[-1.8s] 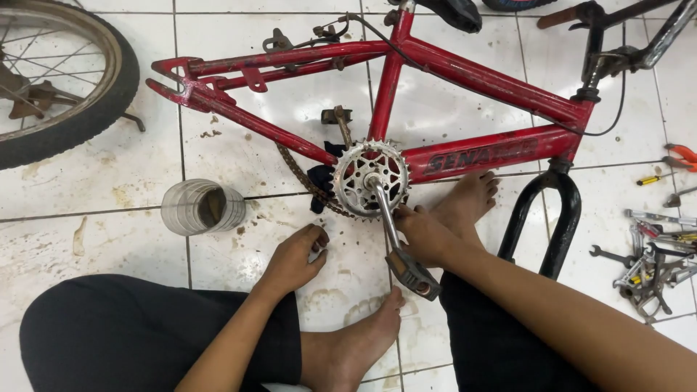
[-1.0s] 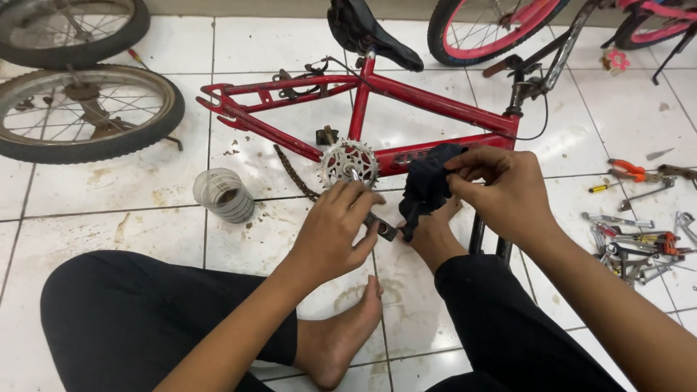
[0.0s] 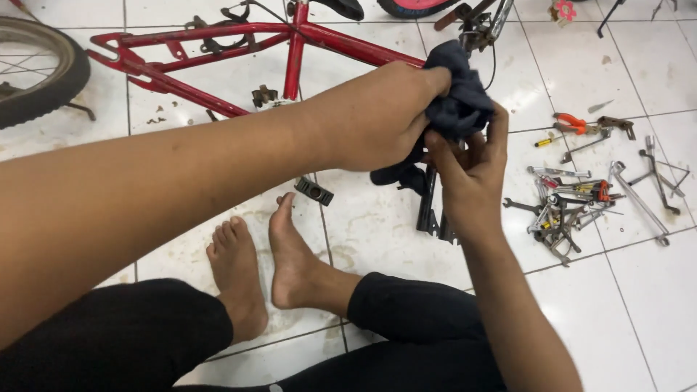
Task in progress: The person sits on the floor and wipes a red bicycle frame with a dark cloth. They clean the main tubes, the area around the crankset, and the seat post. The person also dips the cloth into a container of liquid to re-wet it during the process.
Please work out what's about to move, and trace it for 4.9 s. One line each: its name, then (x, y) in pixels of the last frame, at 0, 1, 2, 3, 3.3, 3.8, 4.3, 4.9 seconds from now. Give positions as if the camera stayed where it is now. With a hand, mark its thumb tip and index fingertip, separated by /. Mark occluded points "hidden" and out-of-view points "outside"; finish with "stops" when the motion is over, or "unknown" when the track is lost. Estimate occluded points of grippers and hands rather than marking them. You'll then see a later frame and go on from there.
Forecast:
dark cloth: (455, 103) (371, 118) (353, 129) (350, 131) (351, 131) (367, 125) (372, 128) (354, 121)
red bicycle frame: (294, 65) (293, 73) (295, 75) (297, 74) (295, 72) (297, 71) (296, 73) (289, 82)
left hand: (421, 114)/(428, 122) (307, 221)/(323, 196) (318, 223)/(314, 204) (322, 225)/(316, 202) (319, 215)/(310, 196) (317, 216)/(311, 197) (318, 218)/(311, 200) (285, 215)/(303, 207)
right hand: (431, 135)/(465, 108) (380, 110)/(386, 106) (369, 146)/(361, 104) (364, 146)/(359, 107) (366, 140)/(356, 107) (378, 139)/(377, 100) (380, 144)/(385, 103) (350, 132)/(353, 106)

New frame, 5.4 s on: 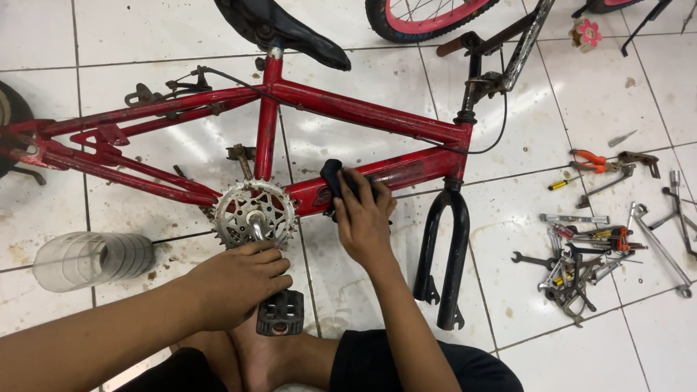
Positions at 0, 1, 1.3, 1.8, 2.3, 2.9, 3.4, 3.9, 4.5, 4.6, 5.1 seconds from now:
dark cloth: (335, 181) (365, 181) (411, 183) (406, 185) (400, 186) (421, 194) (412, 193) (369, 169) (338, 202) (336, 207) (331, 207)
left hand: (256, 300)/(288, 284) (259, 294)/(274, 291) (261, 287)/(270, 290) (259, 290)/(270, 291) (254, 291)/(271, 282) (253, 290)/(272, 282) (256, 290)/(273, 280) (257, 283)/(271, 279) (257, 284)/(278, 277) (257, 285)/(281, 276) (253, 289)/(274, 278)
right hand: (338, 202)/(339, 174) (371, 196)/(370, 170) (432, 168)/(436, 150) (425, 172)/(424, 156) (415, 179)/(412, 169) (462, 159)/(464, 155) (442, 165)/(444, 156) (375, 186)/(371, 176) (344, 180)/(344, 173) (350, 179)/(353, 173) (337, 186)/(338, 174)

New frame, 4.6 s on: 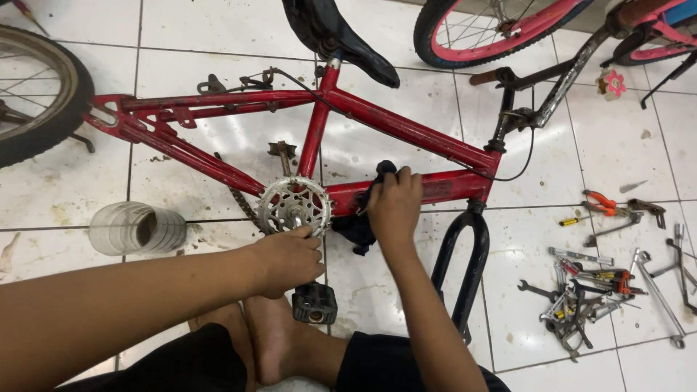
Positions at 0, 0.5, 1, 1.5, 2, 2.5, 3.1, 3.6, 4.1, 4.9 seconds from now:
dark cloth: (365, 212) (359, 212) (404, 207) (441, 211) (435, 209) (425, 204) (404, 186) (359, 194) (393, 184) (433, 215)
left hand: (284, 275)/(306, 270) (280, 278)/(300, 270) (278, 282)/(301, 273) (276, 290)/(289, 280) (280, 296)/(291, 281) (280, 293)/(291, 282) (278, 277)/(295, 272) stops
right hand: (382, 188)/(385, 183) (367, 193)/(370, 182) (434, 193)/(429, 169) (478, 197)/(478, 196) (468, 187)/(466, 183) (442, 190)/(432, 172) (404, 188)/(406, 183) (359, 198)/(359, 189) (389, 187)/(394, 178) (475, 214)/(485, 189)

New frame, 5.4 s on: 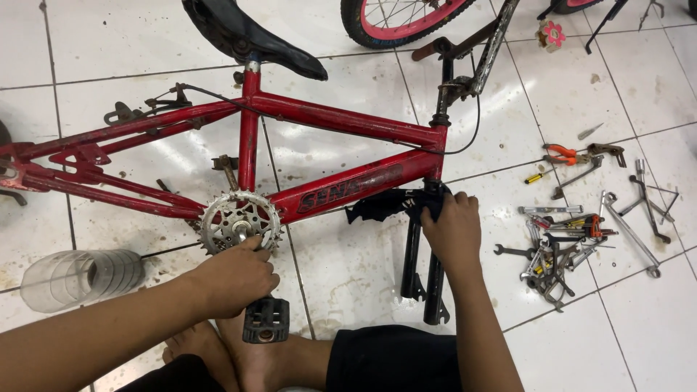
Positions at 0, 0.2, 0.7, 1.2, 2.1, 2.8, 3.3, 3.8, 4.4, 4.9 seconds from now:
dark cloth: (399, 204) (404, 204) (411, 210) (405, 212) (404, 237) (402, 221) (405, 262) (401, 228) (406, 284) (372, 230)
right hand: (426, 210)/(442, 208) (431, 213)/(445, 224) (438, 240)/(445, 258) (425, 216)/(431, 187) (406, 233)/(461, 204) (424, 197)/(448, 172) (422, 278)/(451, 250) (428, 206)/(450, 174) (444, 305)/(446, 273) (399, 252)/(408, 243)

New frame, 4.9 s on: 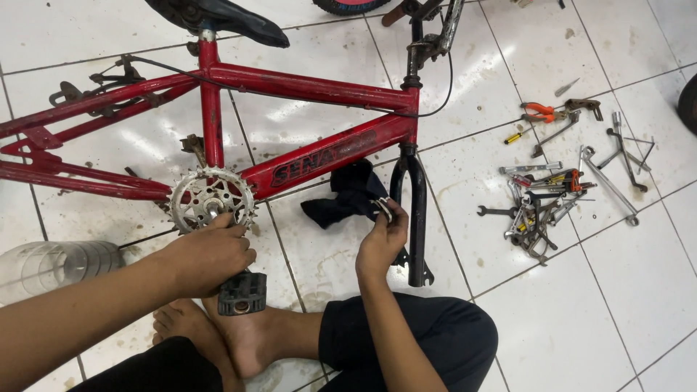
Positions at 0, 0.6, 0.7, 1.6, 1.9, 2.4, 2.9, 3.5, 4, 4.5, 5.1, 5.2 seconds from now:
dark cloth: (351, 196) (373, 192) (375, 194) (375, 200) (374, 212) (373, 216) (373, 213) (356, 221) (370, 139) (350, 153) (331, 150) (353, 140)
left hand: (218, 271)/(234, 263) (210, 279)/(233, 262) (208, 283)/(233, 262) (214, 269)/(230, 263) (211, 267)/(228, 262) (215, 265)/(228, 263) (216, 266)/(228, 264) (217, 266)/(230, 264) (224, 273)/(232, 271) (221, 269)/(234, 261) stops
right hand: (380, 216)/(388, 205) (384, 194)/(412, 176) (384, 206)/(410, 181) (386, 208)/(408, 185) (389, 246)/(393, 221) (384, 251)/(399, 224) (376, 245)/(400, 212) (364, 221)/(360, 200) (369, 125)/(394, 101) (358, 138)/(358, 117) (340, 138)/(339, 115) (330, 150)/(326, 127)

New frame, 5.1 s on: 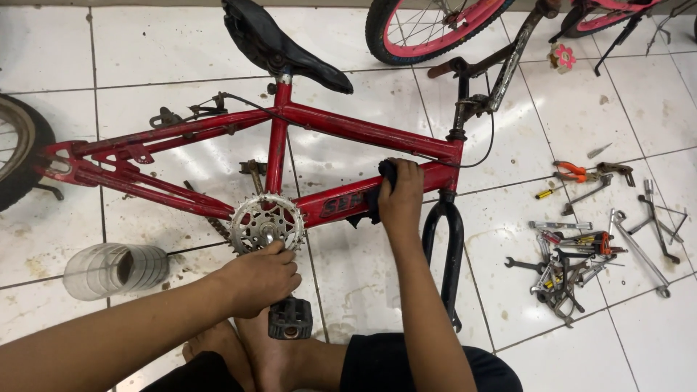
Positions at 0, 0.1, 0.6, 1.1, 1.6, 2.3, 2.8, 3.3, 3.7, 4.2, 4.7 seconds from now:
dark cloth: (378, 192) (399, 185) (441, 161) (425, 162) (298, 143) (378, 128) (395, 143) (298, 114) (367, 138) (287, 107) (289, 115)
left hand: (263, 291)/(279, 284) (262, 290)/(279, 283) (269, 295)/(279, 290) (266, 296)/(273, 293) (271, 294)/(266, 295) (265, 284)/(270, 284) (267, 287)/(272, 284) (269, 288)/(274, 289) (270, 297)/(272, 294) stops
right hand: (388, 182)/(391, 161) (376, 191)/(376, 170) (480, 147)/(484, 136) (449, 155)/(450, 132) (315, 138)/(303, 113) (371, 136)/(371, 115) (413, 143)/(411, 121) (292, 128)/(278, 105) (385, 145)/(378, 122) (292, 110)/(275, 88) (289, 95)/(280, 75)

